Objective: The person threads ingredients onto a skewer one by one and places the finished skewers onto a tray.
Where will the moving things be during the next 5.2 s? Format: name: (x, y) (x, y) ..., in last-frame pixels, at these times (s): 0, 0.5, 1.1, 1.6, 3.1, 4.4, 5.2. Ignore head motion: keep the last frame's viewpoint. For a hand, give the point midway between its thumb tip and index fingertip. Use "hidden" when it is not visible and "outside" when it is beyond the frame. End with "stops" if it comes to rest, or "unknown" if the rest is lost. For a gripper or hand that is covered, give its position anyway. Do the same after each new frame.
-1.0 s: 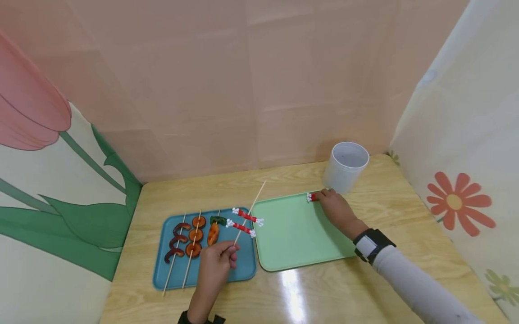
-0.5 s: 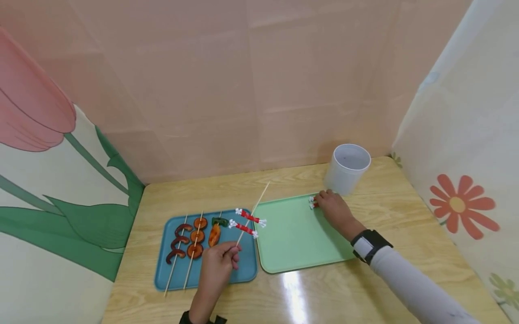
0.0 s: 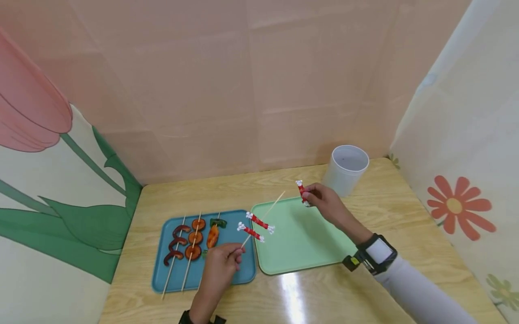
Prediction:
wooden skewer with red-and-white pieces: (258, 223) (265, 223) (264, 222) (266, 220) (254, 222) (262, 225) (246, 222)
red-and-white toy meat piece: (302, 193) (293, 188) (293, 188) (288, 188) (261, 211) (272, 215) (250, 212)
red-and-white toy meat piece: hidden hidden hidden hidden (314, 199) (286, 194) (253, 203)
right hand: (317, 194) (307, 189) (308, 188) (302, 193) (331, 197) (299, 197) (290, 204)

